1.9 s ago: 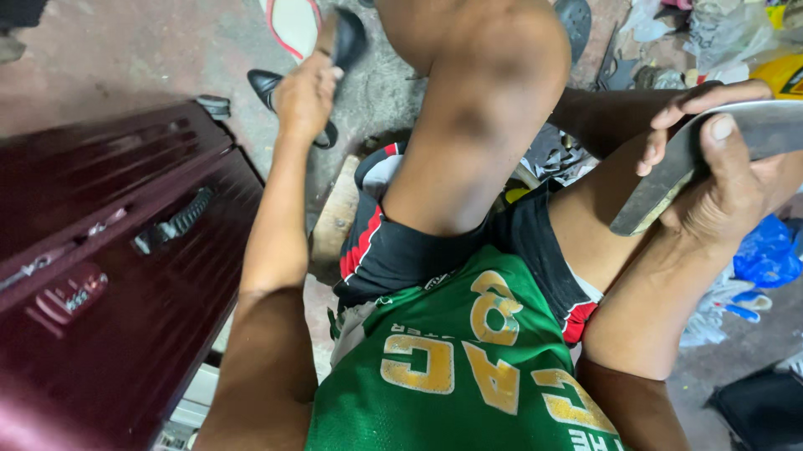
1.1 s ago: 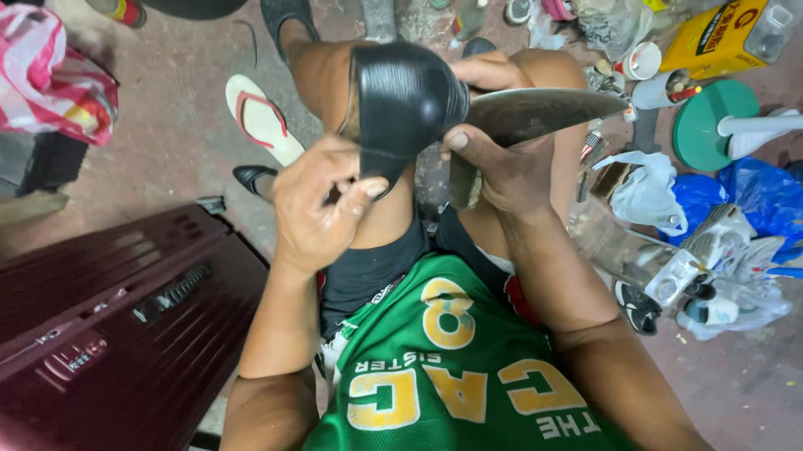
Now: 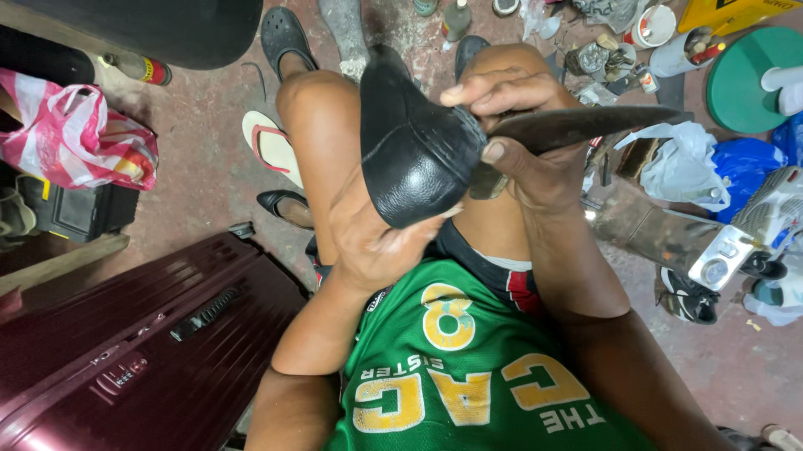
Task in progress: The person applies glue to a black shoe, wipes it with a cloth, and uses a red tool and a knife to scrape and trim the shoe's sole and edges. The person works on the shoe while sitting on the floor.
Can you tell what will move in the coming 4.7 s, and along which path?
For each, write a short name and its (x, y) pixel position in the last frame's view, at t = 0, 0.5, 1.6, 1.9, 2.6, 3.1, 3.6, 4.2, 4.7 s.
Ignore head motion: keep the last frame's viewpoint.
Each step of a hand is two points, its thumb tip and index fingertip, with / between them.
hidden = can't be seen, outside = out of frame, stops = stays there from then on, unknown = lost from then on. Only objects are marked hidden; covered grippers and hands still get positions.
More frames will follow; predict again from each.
black leather flat shoe: (414, 144) (446, 168) (427, 144) (480, 131) (492, 125) (475, 116) (483, 107) (485, 105) (478, 108)
large curved knife: (565, 128) (576, 108) (568, 126) (627, 117) (608, 142) (553, 162) (555, 153) (556, 139) (548, 135)
left hand: (454, 203)/(443, 174) (491, 220)/(472, 185) (453, 187)/(422, 139) (505, 187)/(412, 97) (522, 162)/(486, 89) (506, 147)/(482, 91) (514, 140)/(492, 87) (519, 138)/(491, 83) (514, 142)/(486, 89)
right hand: (483, 155)/(491, 107) (509, 140)/(504, 108) (493, 145)/(502, 100) (549, 132)/(563, 83) (567, 117)/(595, 112) (541, 114)/(554, 109) (553, 106)/(565, 101) (550, 101)/(568, 94) (543, 106)/(562, 93)

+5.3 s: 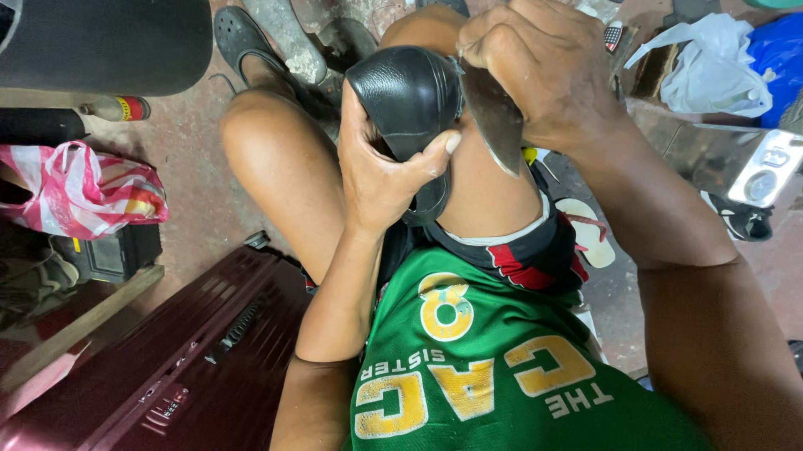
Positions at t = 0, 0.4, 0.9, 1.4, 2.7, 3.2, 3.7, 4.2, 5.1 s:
black leather flat shoe: (406, 106) (419, 131) (425, 130) (422, 125) (417, 128) (415, 129) (418, 132) stops
large curved knife: (492, 110) (506, 151) (507, 147) (502, 135) (498, 129) (494, 125) (499, 125) (504, 119) (501, 141)
left hand: (455, 140)/(407, 83) (463, 169)/(406, 100) (466, 167)/(410, 95) (463, 162)/(411, 95) (460, 166)/(409, 96) (459, 166)/(406, 97) (460, 169)/(404, 99) (455, 170)/(410, 96) (464, 170)/(413, 101)
right hand: (470, 93)/(490, 67) (495, 104)/(502, 98) (496, 112)/(507, 97) (487, 107)/(503, 89) (487, 102)/(499, 83) (483, 103)/(495, 79) (487, 113)/(497, 86) (488, 121)/(494, 91) (486, 120)/(501, 95)

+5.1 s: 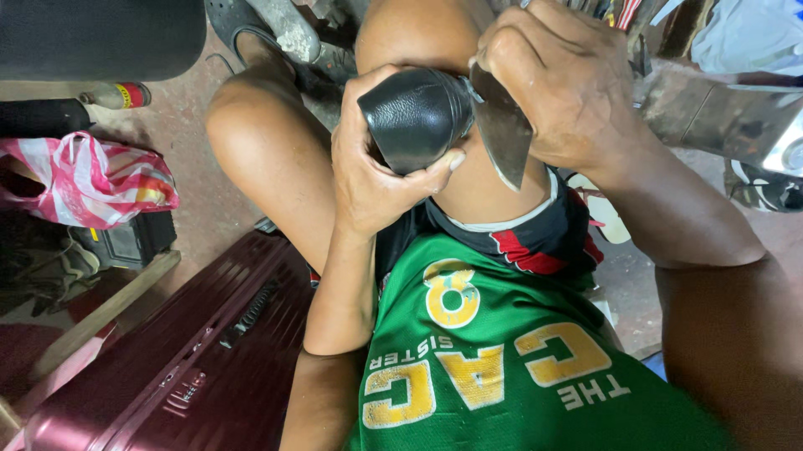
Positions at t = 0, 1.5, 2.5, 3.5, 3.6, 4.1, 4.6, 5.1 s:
black leather flat shoe: (415, 119) (417, 137) (414, 143) (420, 144) (420, 148) (418, 151) (418, 151) (386, 153)
large curved knife: (502, 123) (500, 139) (493, 131) (506, 140) (507, 146) (502, 141) (496, 131) (548, 76)
left hand: (462, 155)/(403, 81) (459, 165)/(408, 93) (456, 169)/(408, 97) (459, 165)/(415, 96) (459, 167)/(412, 97) (455, 166)/(415, 99) (455, 168)/(413, 100) (436, 181)/(382, 112)
right hand: (485, 99)/(500, 70) (492, 108)/(499, 86) (487, 111)/(498, 86) (497, 104)/(505, 80) (497, 107)/(504, 85) (489, 107)/(491, 87) (489, 106)/(486, 85) (466, 110)/(459, 74)

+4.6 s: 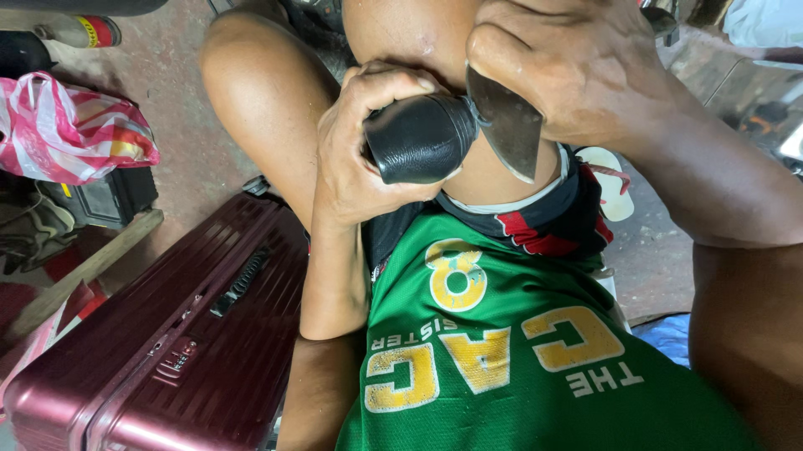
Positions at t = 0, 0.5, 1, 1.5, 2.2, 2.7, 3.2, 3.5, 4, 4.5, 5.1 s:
black leather flat shoe: (420, 138) (386, 139) (358, 161) (274, 199) (249, 222) (304, 228) (301, 240) (263, 222) (306, 180) (288, 187) (279, 194)
large curved knife: (504, 119) (568, 67) (518, 124) (358, 167) (385, 173) (413, 180) (439, 196) (443, 189) (447, 164) (436, 191) (426, 193)
left hand: (458, 156)/(418, 84) (437, 172)/(383, 95) (399, 204)/(357, 124) (283, 244)/(275, 143) (258, 268)/(250, 165) (354, 254)/(287, 192) (345, 264)/(323, 241) (349, 251)/(353, 254) (300, 298)/(171, 244) (324, 214)/(308, 164) (337, 210)/(315, 161)
right hand: (498, 90)/(498, 69) (474, 97)/(470, 58) (419, 139)/(414, 134) (291, 201)/(295, 200) (317, 200)/(302, 166) (348, 218)/(348, 191) (377, 231)/(352, 187) (385, 225)/(348, 176) (384, 200)/(347, 143) (364, 219)/(344, 156) (367, 236)/(350, 164)

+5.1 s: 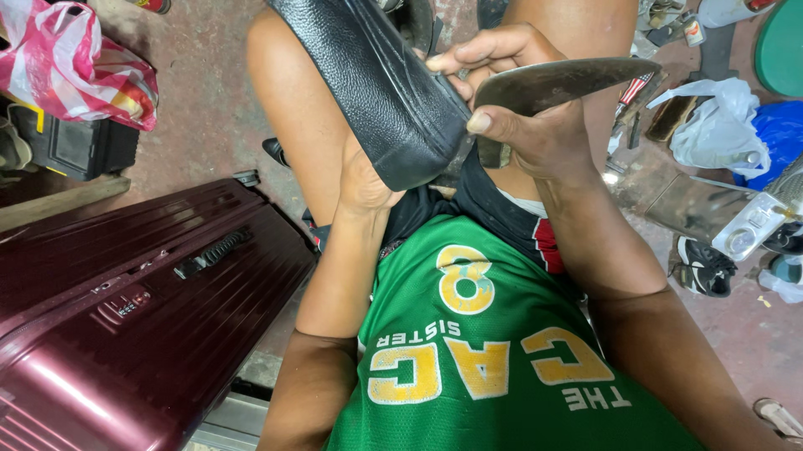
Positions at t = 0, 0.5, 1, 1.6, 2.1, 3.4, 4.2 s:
black leather flat shoe: (379, 81) (382, 83) (399, 87) (293, 134) (333, 131) (377, 153) (169, 141)
large curved knife: (550, 85) (549, 89) (548, 96) (546, 105) (457, 216) (476, 158) (685, 87)
left hand: (417, 127)/(406, 80) (413, 123)/(404, 74) (410, 125)/(402, 70) (285, 139)/(347, 146) (332, 133)/(385, 130) (368, 176)/(389, 158) (190, 158)/(192, 133)
right hand: (473, 123)/(474, 56) (476, 114)/(472, 54) (476, 99)/(463, 59) (497, 112)/(477, 90) (400, 232)/(370, 179) (423, 203)/(428, 181) (643, 94)/(639, 97)

